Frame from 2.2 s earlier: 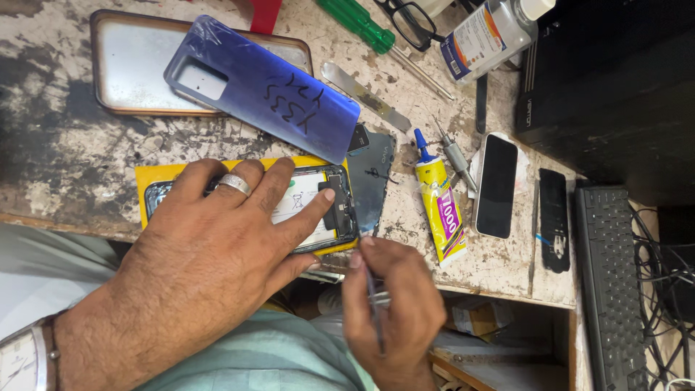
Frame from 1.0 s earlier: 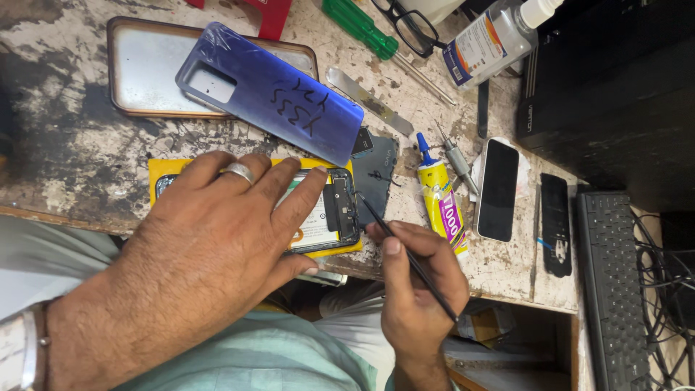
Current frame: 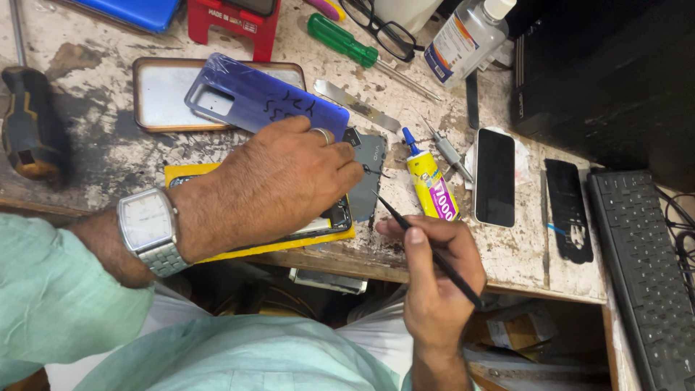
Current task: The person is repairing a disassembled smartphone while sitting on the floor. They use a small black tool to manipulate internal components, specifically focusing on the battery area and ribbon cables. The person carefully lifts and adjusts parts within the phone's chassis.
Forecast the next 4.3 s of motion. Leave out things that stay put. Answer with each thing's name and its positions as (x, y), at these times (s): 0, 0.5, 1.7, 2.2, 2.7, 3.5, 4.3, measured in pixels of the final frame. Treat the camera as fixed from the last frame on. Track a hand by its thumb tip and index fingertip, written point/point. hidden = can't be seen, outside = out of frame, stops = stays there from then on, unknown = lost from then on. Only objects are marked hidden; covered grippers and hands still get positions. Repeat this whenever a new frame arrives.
black tweezers: (432, 255) (356, 262) (372, 261) (369, 260) (367, 260) stops
left hand: (326, 191)/(335, 178) (321, 190)/(333, 170) (325, 201)/(332, 182) (320, 188)/(327, 167) (311, 176)/(315, 156) (328, 204)/(334, 176) (335, 175)/(324, 156)
right hand: (409, 232)/(406, 222) (340, 250)/(337, 231) (349, 251)/(356, 226) (345, 251)/(354, 225) stops

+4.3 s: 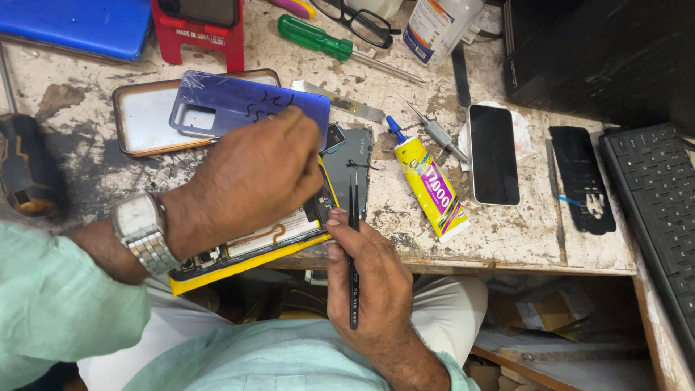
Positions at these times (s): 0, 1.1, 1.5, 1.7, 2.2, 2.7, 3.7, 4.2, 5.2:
black tweezers: (354, 254) (353, 253) (353, 251) (348, 255) (354, 254) (363, 258) (408, 241) (402, 265) (412, 249)
opened smartphone chassis: (252, 222) (252, 224) (248, 224) (245, 227) (247, 230) (249, 233) (240, 225) (245, 216) (241, 209)
flat yellow packet: (249, 226) (250, 228) (249, 227) (247, 234) (247, 234) (247, 234) (234, 227) (239, 217) (240, 213)
left hand: (318, 174)/(306, 157) (308, 181)/(314, 156) (310, 154)/(301, 142) (302, 140)/(291, 131) (311, 139)/(307, 134) (371, 152)/(363, 141) (276, 268)/(253, 184) (267, 259)/(256, 182) (255, 272)/(281, 208)
right hand: (334, 246)/(335, 223) (335, 245)/(334, 223) (334, 246)/(334, 222) (316, 257)/(330, 226) (317, 257)/(334, 227) (327, 261)/(343, 236) (386, 230)/(392, 208) (371, 243)/(375, 229) (375, 239)/(379, 231)

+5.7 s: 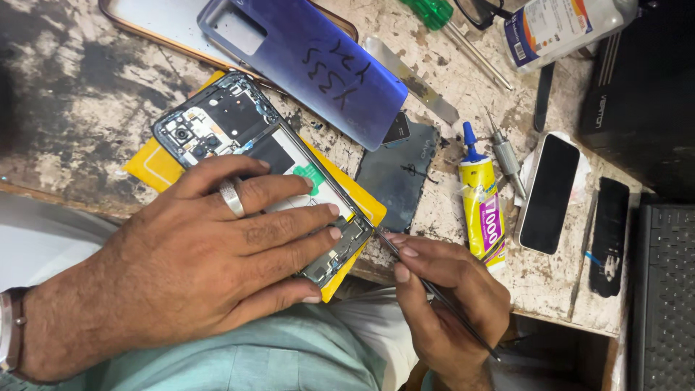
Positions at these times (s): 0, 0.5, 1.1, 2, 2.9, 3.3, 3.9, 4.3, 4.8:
black tweezers: (434, 291) (439, 283) (421, 306) (428, 290) (432, 293) (438, 292) (430, 291) (431, 290) (474, 306)
right hand: (400, 266)/(410, 260) (403, 258)/(408, 251) (391, 265)/(405, 266) (398, 266)/(408, 262) (403, 268)/(412, 264) (403, 266)/(411, 263) (401, 268)/(409, 264) (394, 265)/(402, 260) (431, 269)/(442, 260)

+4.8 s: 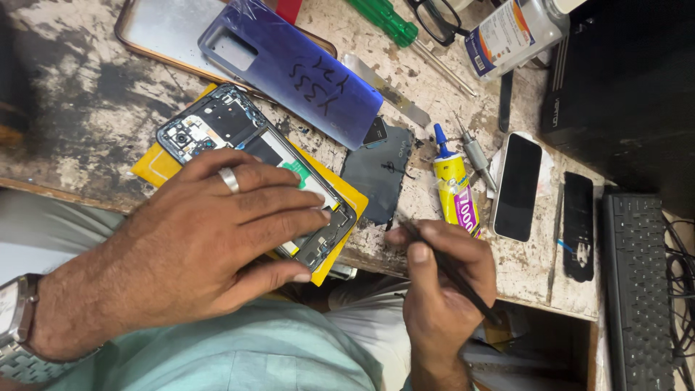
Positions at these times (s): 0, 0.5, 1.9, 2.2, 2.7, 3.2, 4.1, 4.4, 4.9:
black tweezers: (451, 272) (367, 223) (395, 192) (391, 169) (389, 136) (459, 160) (493, 151) (510, 185) (340, 190)
opened smartphone chassis: (256, 177) (240, 188) (235, 184) (235, 184) (238, 187) (227, 187) (228, 188) (213, 189) (231, 202)
flat yellow packet: (250, 185) (250, 185) (250, 185) (250, 185) (250, 185) (250, 185) (250, 185) (250, 185) (255, 204)
left hand: (302, 282)/(320, 218) (290, 285)/(299, 236) (282, 280)/(288, 237) (282, 281)/(285, 238) (283, 283)/(287, 240) (276, 280)/(282, 238) (273, 291)/(273, 248) (261, 290)/(259, 249) (249, 263)/(241, 210)
right hand: (411, 244)/(420, 234) (341, 214)/(347, 201) (349, 187)/(374, 182) (340, 160)/(369, 155) (335, 127)/(366, 115) (406, 130)/(430, 123) (469, 130)/(469, 118) (474, 146)/(497, 117) (294, 177)/(304, 164)

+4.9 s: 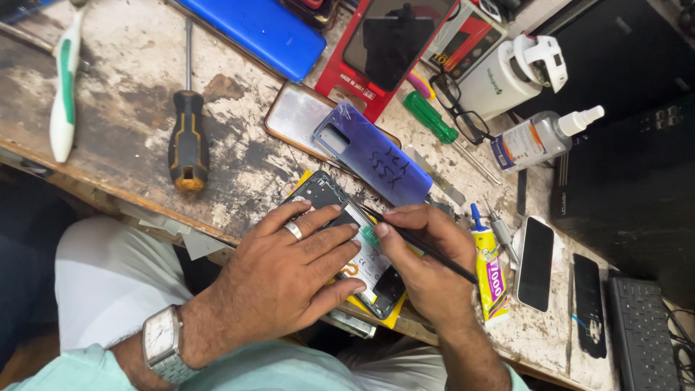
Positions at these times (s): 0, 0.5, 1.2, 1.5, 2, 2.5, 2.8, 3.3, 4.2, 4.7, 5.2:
black tweezers: (417, 243) (413, 232) (404, 219) (413, 224) (397, 237) (395, 239) (401, 236) (396, 236) (399, 235) (400, 238) (407, 231)
opened smartphone chassis: (347, 243) (343, 235) (342, 232) (341, 233) (337, 234) (335, 235) (337, 236) (338, 235) (338, 237) stops
right hand: (382, 231)/(391, 222) (375, 218)/(389, 216) (368, 210)/(382, 207) (376, 214)/(388, 210) (364, 221)/(375, 216) (362, 220)/(374, 217) (364, 219)/(375, 215) (362, 216)/(375, 216) (365, 215)/(379, 215) (362, 215)/(373, 213) (368, 214)/(379, 213)

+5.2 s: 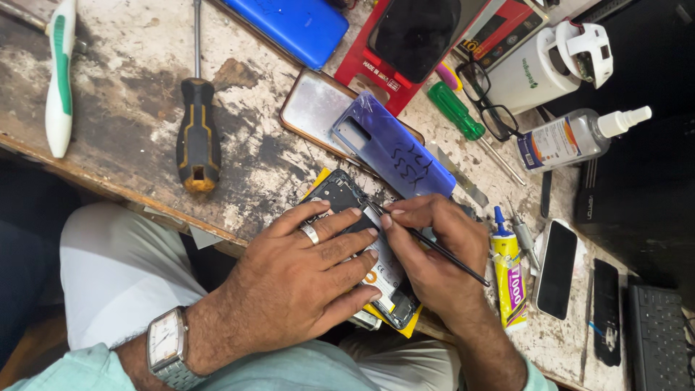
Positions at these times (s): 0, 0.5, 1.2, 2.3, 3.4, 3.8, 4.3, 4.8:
black tweezers: (430, 242) (433, 228) (455, 222) hidden (433, 293) (433, 289) (433, 286) (432, 281)
opened smartphone chassis: (361, 249) (365, 251) (381, 251) (369, 220) (379, 255) (378, 253) (383, 249) (381, 246)
left hand: (371, 299)/(369, 260) (372, 301)/(371, 261) (369, 255)/(391, 233) (369, 175)/(373, 163) (380, 188)/(366, 180) (377, 193)/(385, 180) (359, 193)/(382, 192) (366, 187)/(378, 182)
right hand: (388, 221)/(401, 222) (391, 213)/(403, 214) (413, 212)/(428, 206) unknown

